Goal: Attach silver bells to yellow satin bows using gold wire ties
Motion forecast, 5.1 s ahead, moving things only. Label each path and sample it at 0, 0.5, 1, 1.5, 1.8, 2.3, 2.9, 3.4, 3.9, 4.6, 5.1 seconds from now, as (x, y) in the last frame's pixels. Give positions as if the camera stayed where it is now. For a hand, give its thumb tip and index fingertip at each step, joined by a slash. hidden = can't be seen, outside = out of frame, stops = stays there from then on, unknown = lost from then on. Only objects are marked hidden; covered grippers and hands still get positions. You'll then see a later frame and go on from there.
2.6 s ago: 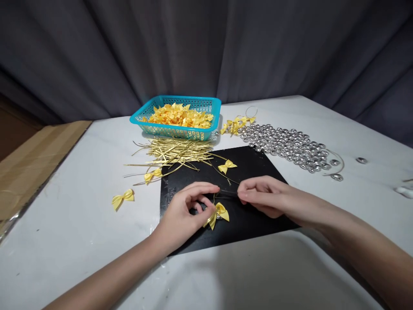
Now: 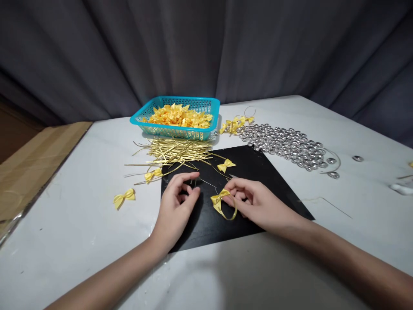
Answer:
left hand: (201, 186)/(199, 175) (217, 197)/(219, 204) (217, 196)/(218, 205) (218, 197)/(219, 197) (218, 198)/(218, 200) (215, 196)/(217, 206) (213, 193)/(214, 201) (217, 198)/(215, 204) (215, 195)/(213, 202) (214, 195)/(213, 200) (220, 204)/(219, 194)
right hand: (220, 199)/(226, 200) (230, 188)/(227, 189) (228, 195)/(228, 202) (229, 192)/(227, 193) (227, 196)/(219, 191) (228, 198)/(219, 198) (233, 196)/(229, 200) (225, 198)/(227, 205) (234, 192)/(234, 202) (230, 194)/(228, 198) (228, 196)/(230, 204)

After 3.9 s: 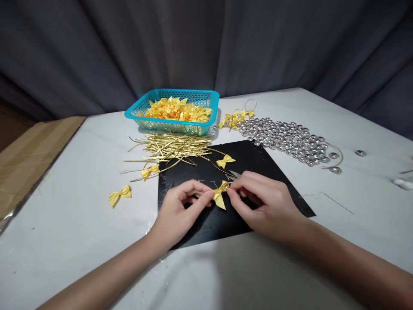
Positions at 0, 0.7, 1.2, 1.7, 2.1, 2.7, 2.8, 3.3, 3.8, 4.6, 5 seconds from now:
yellow satin bow with silver bell and gold loop: (219, 194) (218, 193) (220, 192) (220, 197) (219, 195) (223, 197) (222, 198) (219, 200) (218, 201) (222, 209) (224, 205)
left hand: (214, 192)/(212, 199) (212, 192)/(212, 197) (219, 202)/(218, 191) (213, 198)/(215, 202) (211, 197)/(218, 188) (208, 197)/(218, 208) (210, 198)/(219, 210) (216, 197)/(210, 198) (214, 195)/(210, 196) (216, 203)/(219, 206) (213, 202)/(216, 207)
right hand: (234, 189)/(234, 199) (229, 190)/(227, 195) (227, 193)/(229, 201) (229, 197)/(232, 206) (231, 194)/(238, 205) (228, 177)/(223, 192) (221, 191)/(220, 190) (221, 196)/(221, 200) (221, 199)/(225, 204) (220, 200)/(216, 200) (224, 193)/(222, 198)

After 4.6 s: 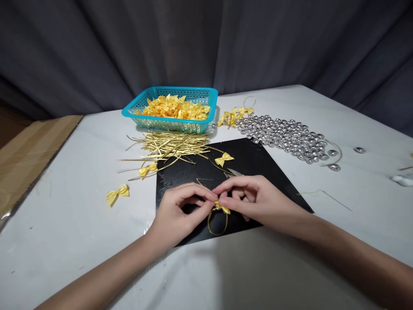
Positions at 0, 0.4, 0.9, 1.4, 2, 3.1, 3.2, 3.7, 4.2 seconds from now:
yellow satin bow with silver bell and gold loop: (220, 208) (221, 203) (221, 208) (216, 204) (219, 201) (218, 205) (220, 205) (193, 192) (180, 197)
thin bent gold wire: (204, 179) (204, 179) (204, 179) (204, 179) (204, 179) (204, 179) (204, 179) (204, 179) (200, 188)
left hand: (213, 201)/(216, 204) (210, 200)/(213, 205) (215, 204)/(215, 207) (212, 193)/(207, 192) (214, 196)/(213, 200) (215, 200)/(214, 199) (217, 202)/(216, 201) (189, 189)/(177, 191) (176, 191)/(161, 195)
right hand: (217, 198)/(214, 198) (222, 191)/(220, 196) (221, 191)/(222, 197) (220, 201)/(221, 204) (221, 198)/(220, 200) (218, 200)/(216, 203) (219, 202)/(218, 205) (224, 189)/(224, 194) (205, 181)/(201, 181)

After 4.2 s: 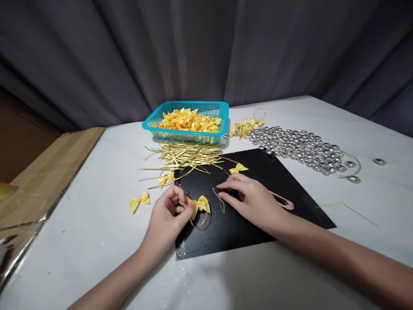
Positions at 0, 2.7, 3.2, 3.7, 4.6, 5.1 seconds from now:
yellow satin bow with silver bell and gold loop: (201, 207) (208, 214) (208, 211) (207, 215) (211, 212) (210, 211)
thin bent gold wire: (219, 199) (244, 228) stops
thin straight gold wire: hidden hidden hidden hidden (188, 204) (206, 204)
left hand: (196, 201)/(183, 205) (200, 206)/(198, 205) (199, 208)/(200, 205) (201, 211)/(204, 203) (172, 192)/(171, 200) (194, 207)/(193, 210)

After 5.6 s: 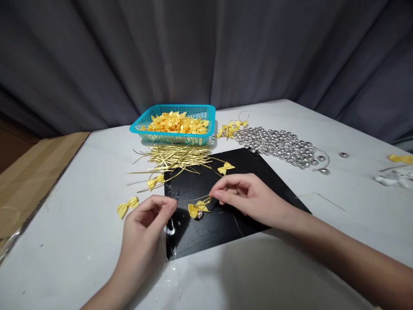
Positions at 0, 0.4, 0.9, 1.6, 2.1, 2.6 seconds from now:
thin straight gold wire: (194, 200) (199, 193) (206, 217) (207, 221) (203, 222) (203, 224)
left hand: (176, 202)/(173, 209) (180, 203)/(177, 211) (198, 222)/(201, 205) (205, 224)/(205, 234) (200, 219)/(200, 230) (209, 224)/(204, 239)
right hand: (212, 194)/(212, 199) (219, 183)/(219, 188) (213, 216)/(213, 221) (212, 217)/(211, 224) (213, 222)/(209, 229) (205, 224)/(200, 226)

